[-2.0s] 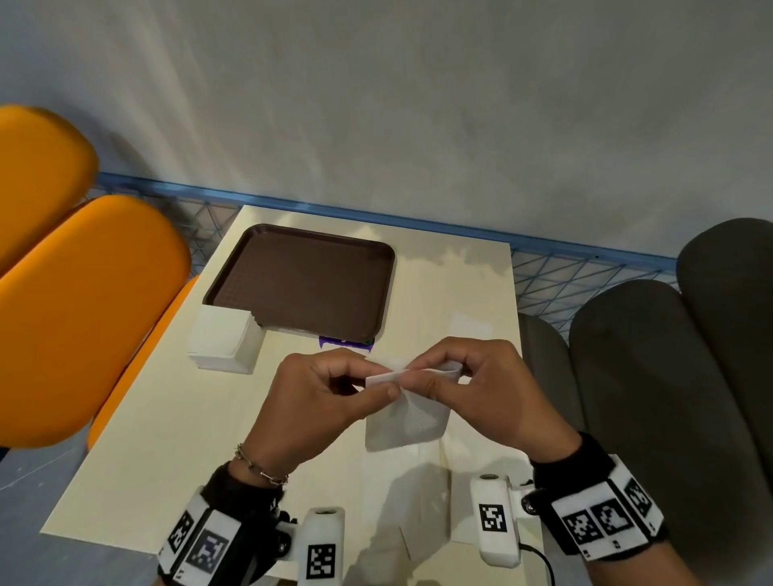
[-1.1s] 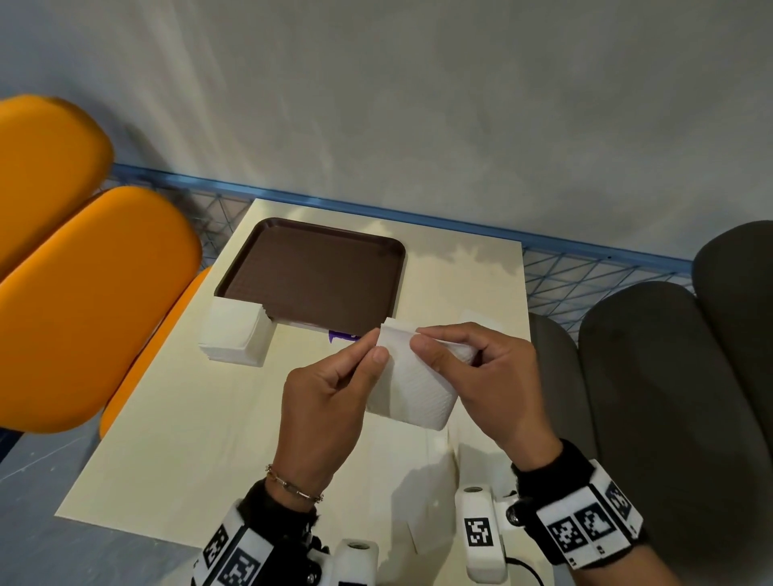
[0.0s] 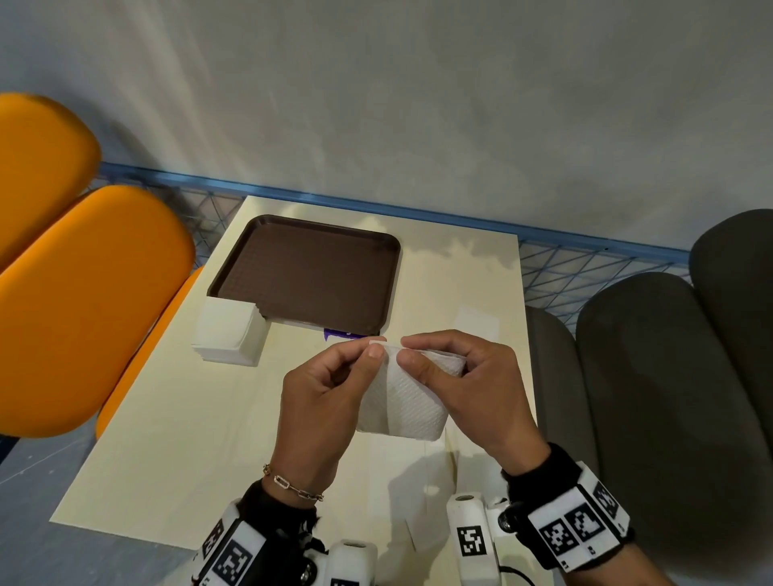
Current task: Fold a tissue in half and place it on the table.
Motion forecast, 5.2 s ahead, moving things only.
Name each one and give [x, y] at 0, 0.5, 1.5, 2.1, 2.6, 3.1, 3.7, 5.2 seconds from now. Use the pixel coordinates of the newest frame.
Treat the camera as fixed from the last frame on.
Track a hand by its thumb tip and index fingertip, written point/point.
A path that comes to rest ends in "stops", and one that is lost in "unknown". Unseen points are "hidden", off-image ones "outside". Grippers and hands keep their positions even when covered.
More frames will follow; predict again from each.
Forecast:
white paper tissue: [405, 396] [391, 402] [356, 390] [235, 373] [186, 368] [218, 314] [221, 322] [222, 325]
white paper tissue: [406, 486] [406, 486] [406, 486] [406, 486] [406, 486] [406, 486] [406, 486] [417, 394]
left hand: [373, 352]/[380, 339] [355, 347]/[362, 350] [331, 345]/[332, 338] [212, 337]/[213, 333] [191, 326]/[192, 322] [199, 326]/[198, 331] [200, 332]/[193, 335] [403, 427]/[393, 440]
right hand: [408, 355]/[408, 343] [423, 357]/[420, 340] [380, 369]/[384, 341] [242, 426]/[247, 389] [215, 362]/[219, 357] [236, 323]/[248, 324] [241, 336]/[250, 335] [418, 415]/[431, 420]

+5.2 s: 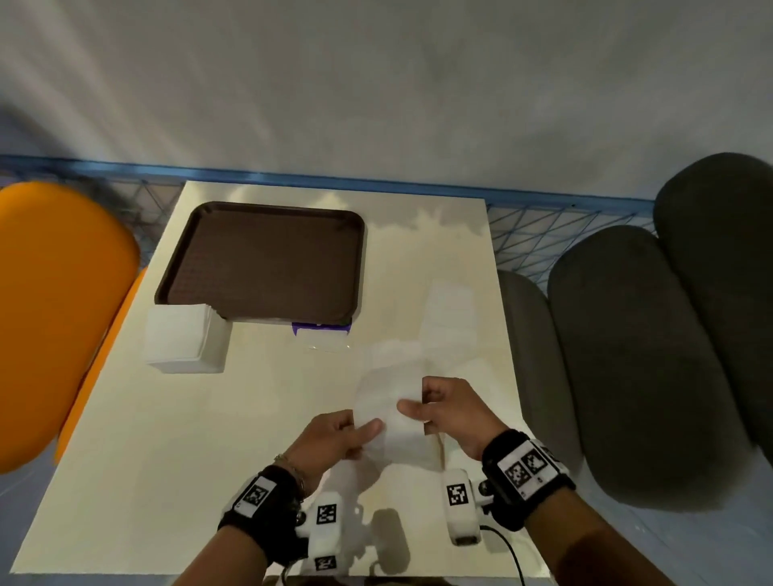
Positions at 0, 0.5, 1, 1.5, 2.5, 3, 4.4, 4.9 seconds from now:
white paper tissue: [391, 408] [410, 411] [387, 412] [334, 405] [291, 503] [298, 522] [313, 485] [318, 476]
left hand: [384, 422]/[376, 434] [391, 397]/[392, 388] [319, 367]/[323, 356] [336, 441]/[333, 415] [266, 446]/[264, 433] [267, 448]/[263, 445] [272, 440]/[286, 420] [284, 425]/[292, 414]
right hand: [398, 406]/[413, 407] [433, 404]/[423, 384] [440, 394]/[412, 378] [383, 379]/[354, 371] [321, 450]/[329, 432] [334, 470]/[353, 466] [348, 439]/[358, 441] [349, 432]/[360, 438]

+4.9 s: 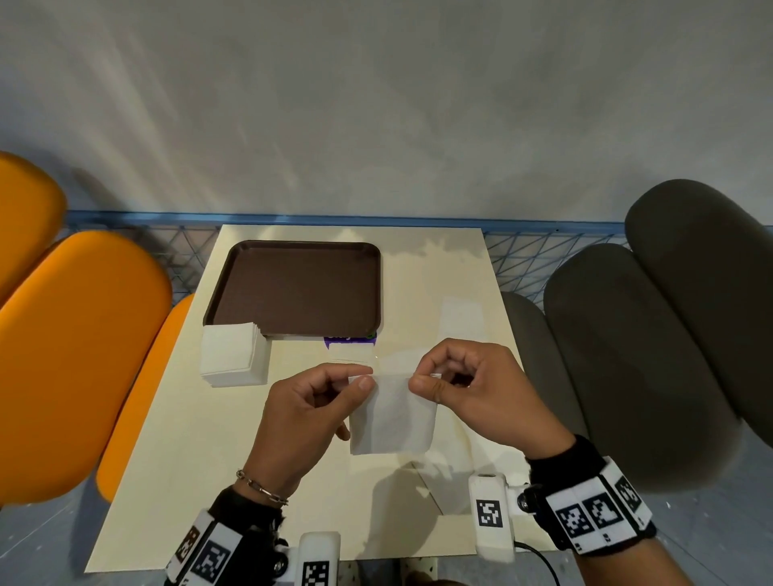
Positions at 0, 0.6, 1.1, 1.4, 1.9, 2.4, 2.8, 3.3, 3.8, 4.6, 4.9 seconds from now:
white paper tissue: [393, 416] [389, 410] [383, 398] [365, 403] [266, 380] [218, 356] [227, 342] [229, 348] stops
left hand: [361, 382]/[366, 374] [353, 371]/[359, 373] [355, 362]/[360, 359] [341, 367]/[345, 363] [245, 347]/[247, 345] [205, 339]/[200, 340] [200, 356]/[201, 353] [199, 361]/[202, 359] [205, 357]/[194, 359] [391, 401]/[387, 402] [411, 394]/[400, 406]
right hand: [413, 380]/[423, 382] [417, 353]/[416, 325] [405, 374]/[403, 354] [389, 385]/[382, 357] [297, 418]/[292, 403] [239, 352]/[243, 352] [238, 351]/[246, 352] [243, 364]/[253, 357] [259, 361]/[277, 353] [427, 417]/[447, 395] [425, 416]/[442, 397]

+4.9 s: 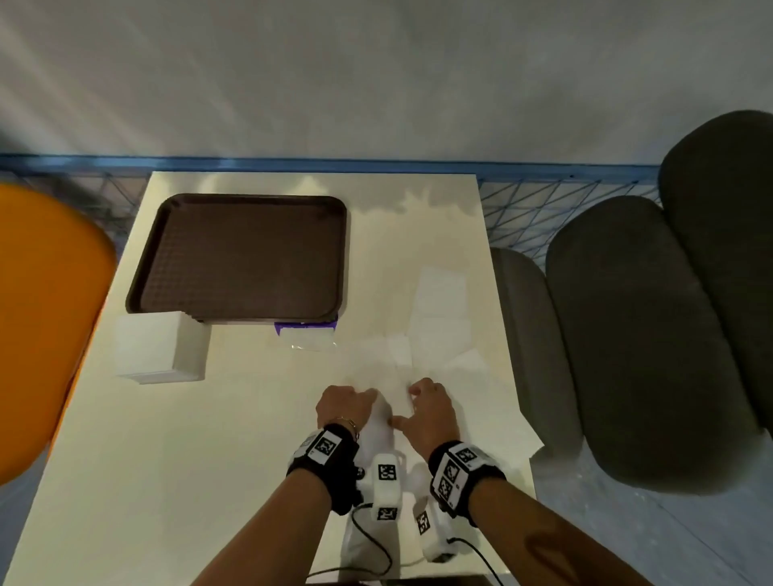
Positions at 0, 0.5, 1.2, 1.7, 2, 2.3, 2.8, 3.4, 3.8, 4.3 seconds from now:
white paper tissue: [380, 381] [367, 380] [376, 389] [372, 393] [377, 417] [366, 461] [316, 504] [230, 451] [198, 455] [198, 454]
left hand: [374, 391]/[362, 403] [371, 395]/[358, 414] [360, 407]/[357, 419] [358, 406]/[355, 423] [331, 371]/[317, 360] [334, 376]/[369, 386] [323, 445]/[353, 432] [237, 423]/[236, 401] [156, 423]/[168, 397] [149, 421]/[158, 386]
right hand: [390, 417]/[412, 392] [392, 416]/[408, 391] [393, 410]/[405, 378] [380, 390]/[398, 391] [380, 398]/[382, 392] [388, 431]/[373, 432] [364, 435]/[339, 471] [253, 404]/[262, 401] [226, 399]/[238, 401] [219, 388]/[232, 393]

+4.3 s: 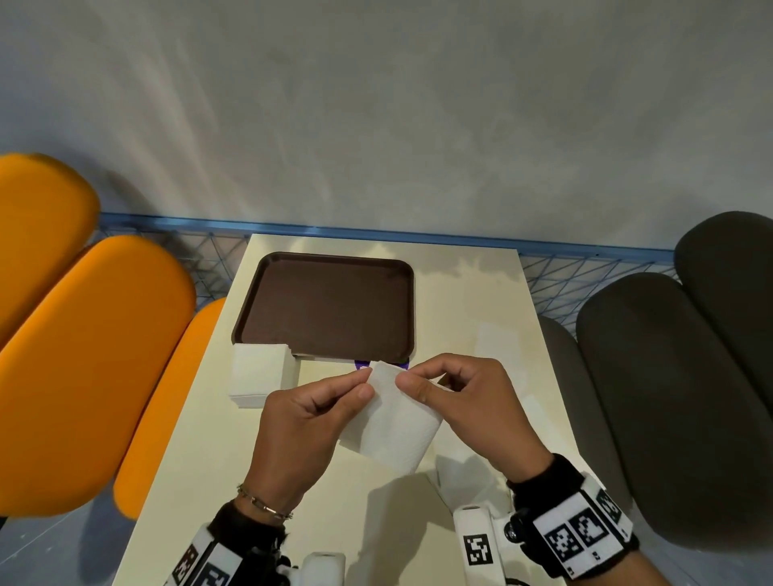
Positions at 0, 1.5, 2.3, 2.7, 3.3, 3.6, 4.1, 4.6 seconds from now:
white paper tissue: [396, 422] [393, 432] [425, 425] [413, 419] [340, 438] [277, 397] [254, 363] [259, 368]
left hand: [365, 394]/[368, 371] [362, 381]/[386, 386] [381, 387]/[404, 397] [370, 388]/[386, 398] [321, 389]/[336, 390] [247, 367]/[251, 375] [236, 383]/[236, 388] [236, 387]/[229, 392]
right hand: [408, 376]/[412, 382] [407, 405]/[416, 400] [457, 379]/[458, 365] [437, 417]/[435, 385] [360, 432]/[360, 390] [299, 389]/[303, 384] [271, 371]/[280, 373] [274, 376]/[285, 373]

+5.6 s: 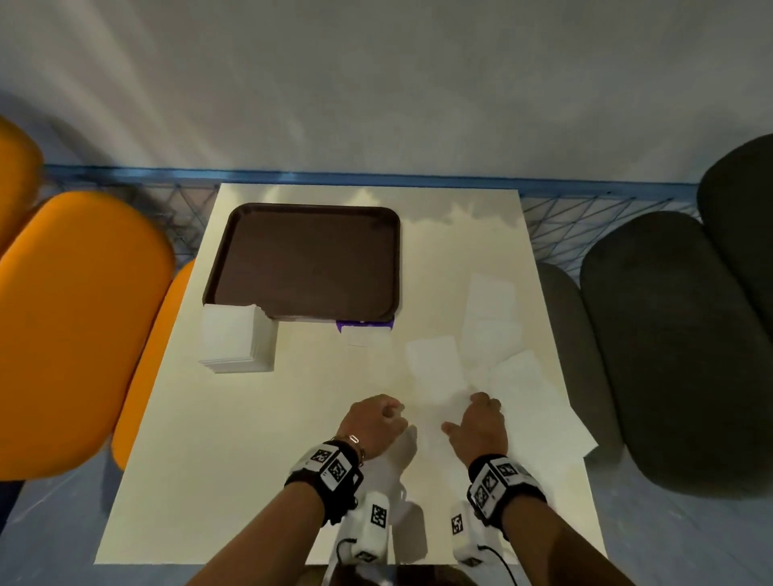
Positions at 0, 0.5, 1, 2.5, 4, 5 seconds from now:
white paper tissue: [438, 381] [442, 384] [443, 382] [475, 425] [365, 438] [309, 436]
left hand: [403, 420]/[401, 408] [422, 402]/[409, 398] [435, 421]/[443, 414] [465, 406]/[450, 404] [351, 409]/[354, 402] [277, 392]/[278, 377]
right hand: [443, 426]/[473, 403] [451, 420]/[467, 402] [471, 412]/[470, 392] [482, 384]/[481, 384] [418, 412]/[421, 417] [358, 396]/[369, 388]

